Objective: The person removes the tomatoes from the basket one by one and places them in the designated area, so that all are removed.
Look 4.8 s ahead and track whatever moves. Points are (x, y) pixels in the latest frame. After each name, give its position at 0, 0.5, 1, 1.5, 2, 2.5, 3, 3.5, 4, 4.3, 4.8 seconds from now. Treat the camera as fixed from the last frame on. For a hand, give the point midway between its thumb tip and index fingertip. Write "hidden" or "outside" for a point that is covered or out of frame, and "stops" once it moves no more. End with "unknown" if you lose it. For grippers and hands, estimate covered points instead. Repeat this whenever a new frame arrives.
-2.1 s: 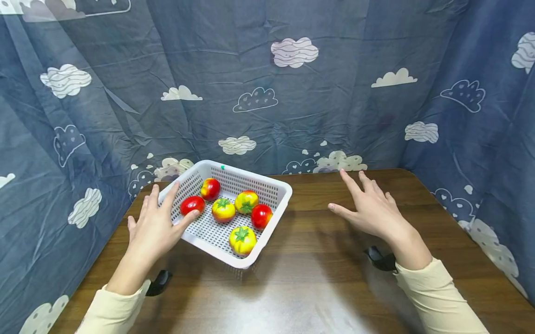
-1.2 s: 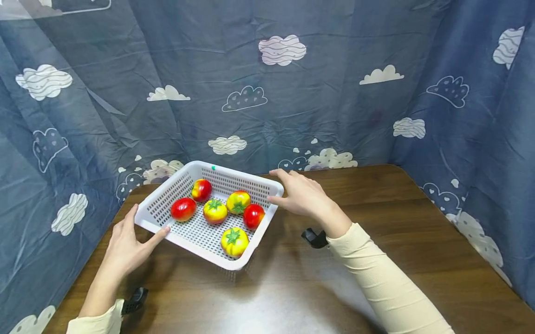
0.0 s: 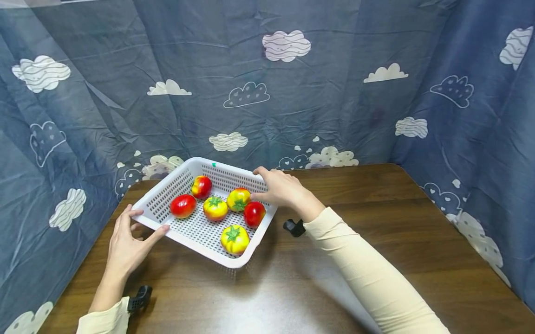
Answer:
yellow-red tomato with green stem: (239, 200) (239, 200) (239, 200) (239, 200) (239, 200) (232, 205) (228, 208) (227, 208) (231, 202) (231, 201) (233, 199)
right hand: (260, 185) (256, 186) (254, 189) (250, 193) (244, 196) (241, 202) (239, 204) (237, 204) (241, 200) (240, 198) (244, 194)

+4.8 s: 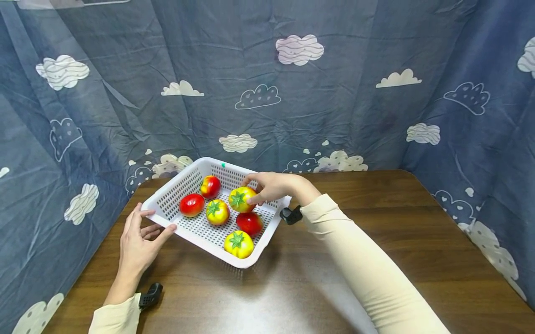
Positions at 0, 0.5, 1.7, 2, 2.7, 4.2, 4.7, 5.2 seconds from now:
yellow-red tomato with green stem: (242, 199) (249, 190) (270, 186) (275, 184) (290, 180) (322, 193) (326, 196) (327, 197)
right hand: (253, 195) (262, 186) (284, 184) (290, 183) (305, 180) (334, 192) (339, 194) (341, 195)

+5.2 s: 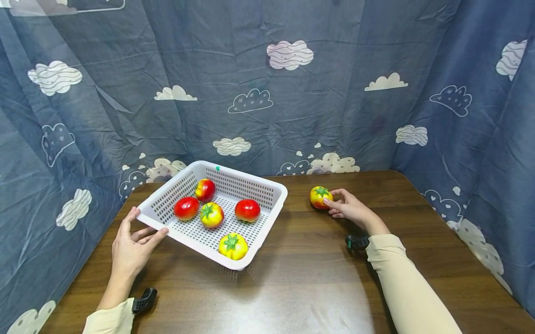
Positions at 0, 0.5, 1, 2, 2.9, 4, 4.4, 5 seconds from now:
right hand: (333, 196) (332, 198) (330, 198) (334, 195) (302, 166) (247, 205) (244, 218) (240, 229)

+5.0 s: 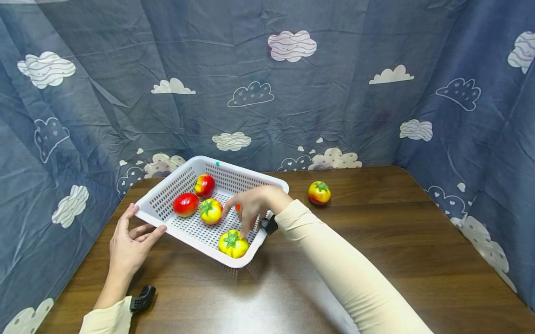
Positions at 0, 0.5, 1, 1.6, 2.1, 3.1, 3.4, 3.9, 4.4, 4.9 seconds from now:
yellow-red tomato with green stem: (233, 244) (233, 244) (233, 244) (225, 233) (223, 233) (226, 230) (229, 226) (235, 222) (243, 215) (251, 208)
right hand: (241, 227) (238, 231) (236, 235) (230, 227) (227, 231) (231, 229) (234, 225) (241, 220) (250, 213) (257, 205)

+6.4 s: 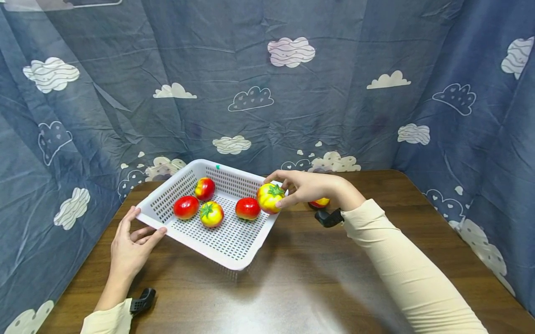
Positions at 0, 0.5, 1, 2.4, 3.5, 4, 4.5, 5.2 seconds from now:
yellow-red tomato with green stem: (271, 198) (274, 197) (280, 195) (321, 189) (340, 190) (343, 189) (347, 194) (343, 197)
right hand: (278, 195) (281, 194) (288, 192) (328, 186) (347, 187) (350, 186) (354, 190) (348, 192)

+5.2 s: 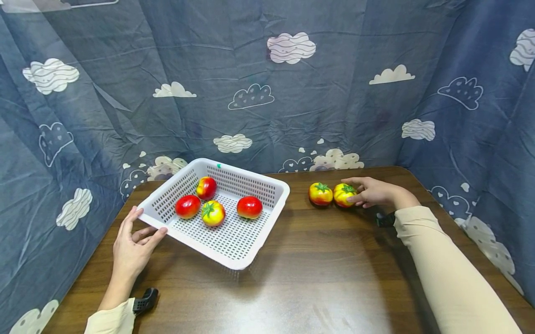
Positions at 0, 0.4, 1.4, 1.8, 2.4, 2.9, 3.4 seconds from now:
right hand: (351, 190) (352, 189) (351, 173) (329, 165) (282, 173) (253, 193) (250, 203)

